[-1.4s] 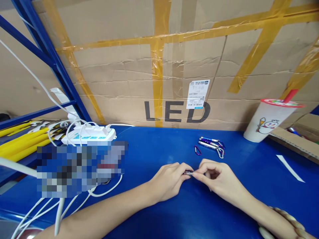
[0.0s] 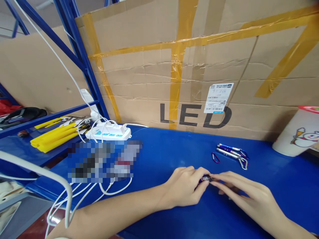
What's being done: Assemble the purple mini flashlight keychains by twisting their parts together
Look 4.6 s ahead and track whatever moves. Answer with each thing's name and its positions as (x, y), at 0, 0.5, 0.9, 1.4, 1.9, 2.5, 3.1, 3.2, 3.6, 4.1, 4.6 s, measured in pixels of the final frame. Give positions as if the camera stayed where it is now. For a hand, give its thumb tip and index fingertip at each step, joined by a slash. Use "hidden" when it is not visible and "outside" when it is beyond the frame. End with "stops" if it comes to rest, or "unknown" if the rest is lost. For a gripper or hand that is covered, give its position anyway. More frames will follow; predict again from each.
purple mini flashlight: (204, 179) (204, 177) (207, 181) (208, 184) stops
left hand: (207, 182)/(209, 176) (206, 181)/(209, 176) (209, 184)/(211, 181) (212, 187)/(213, 185) (211, 188)/(213, 188) (211, 188)/(214, 186) stops
right hand: (217, 187)/(209, 178) (216, 185)/(208, 178) (213, 179)/(209, 182) (227, 170)/(215, 175) (246, 175)/(232, 187) (240, 172)/(223, 176) (237, 174)/(207, 172) (237, 174)/(205, 172) (234, 173)/(205, 173) (233, 174)/(210, 176) (230, 174)/(205, 175)

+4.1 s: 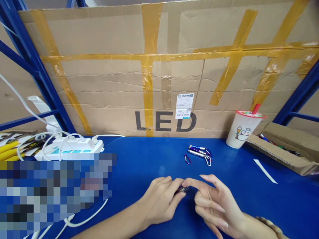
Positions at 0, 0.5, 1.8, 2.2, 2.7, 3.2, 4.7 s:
purple mini flashlight: (181, 190) (181, 191) (178, 199) (179, 200) (176, 193) (182, 186) (182, 190)
left hand: (182, 192)/(185, 188) (183, 194)/(185, 188) (184, 200)/(181, 199) (186, 202)/(181, 197) (182, 194)/(182, 187) (181, 189)/(185, 184) (183, 195)/(182, 189)
right hand: (198, 175)/(179, 181) (196, 175)/(176, 181) (194, 179)/(189, 195) (192, 183)/(186, 194) (185, 191)/(179, 189) (190, 187)/(185, 187) (183, 196)/(190, 196)

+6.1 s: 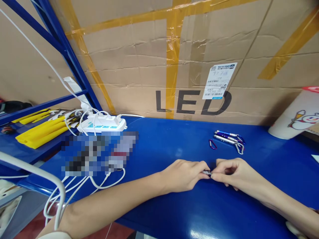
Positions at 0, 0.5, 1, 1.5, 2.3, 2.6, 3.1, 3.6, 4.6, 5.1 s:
purple mini flashlight: (206, 173) (205, 168) (206, 166) (205, 168) (205, 169) (205, 166) (206, 164) (207, 167) stops
left hand: (208, 176)/(206, 174) (207, 171)/(209, 169) (206, 169)/(209, 169) (204, 170)/(206, 171) (206, 172)/(207, 171) (206, 169)/(211, 166) (202, 166)/(208, 165) (204, 169)/(210, 169) (206, 171)/(211, 174) (207, 172)/(210, 173)
right hand: (207, 178)/(214, 182) (208, 172)/(215, 179) (213, 169)/(210, 167) (213, 169)/(212, 171) (211, 167)/(215, 174) (210, 166)/(213, 171) (220, 168)/(212, 164) (217, 169)/(214, 168) (213, 172)/(219, 172) (213, 171)/(214, 169)

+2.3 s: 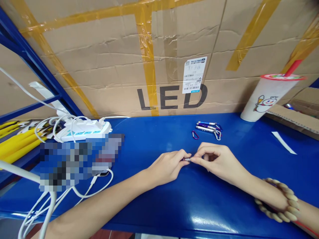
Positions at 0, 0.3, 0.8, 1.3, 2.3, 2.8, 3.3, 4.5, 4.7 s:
right hand: (190, 157)/(195, 162) (190, 156)/(194, 160) (197, 156)/(191, 154) (195, 158)/(193, 157) (191, 161)/(197, 160) (192, 161)/(194, 158) (191, 159)/(193, 158) (188, 163)/(196, 166) (188, 159)/(194, 162)

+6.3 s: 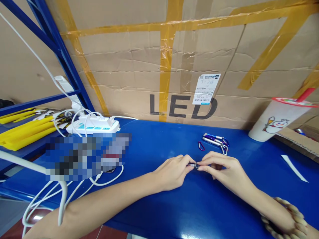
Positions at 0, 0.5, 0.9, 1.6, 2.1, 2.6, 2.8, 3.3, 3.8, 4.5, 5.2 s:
right hand: (199, 167)/(198, 167) (197, 169)/(198, 170) (197, 170)/(197, 171) (197, 169)/(198, 171) (195, 173)/(205, 181) (195, 172)/(206, 180) (195, 171)/(203, 178) (195, 167)/(199, 172) (196, 169)/(198, 171) (196, 168)/(197, 164) (197, 168)/(198, 168)

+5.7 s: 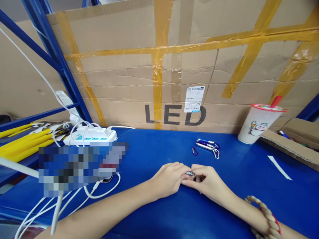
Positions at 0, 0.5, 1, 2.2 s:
purple mini flashlight: (189, 173) (182, 163) (185, 167) (183, 167)
left hand: (186, 174)/(189, 177) (183, 164)/(186, 164) (185, 169)/(189, 169) (185, 169)/(188, 167)
right hand: (182, 179)/(187, 183) (187, 166)/(187, 159) (190, 168)/(188, 170) (194, 167)/(193, 166)

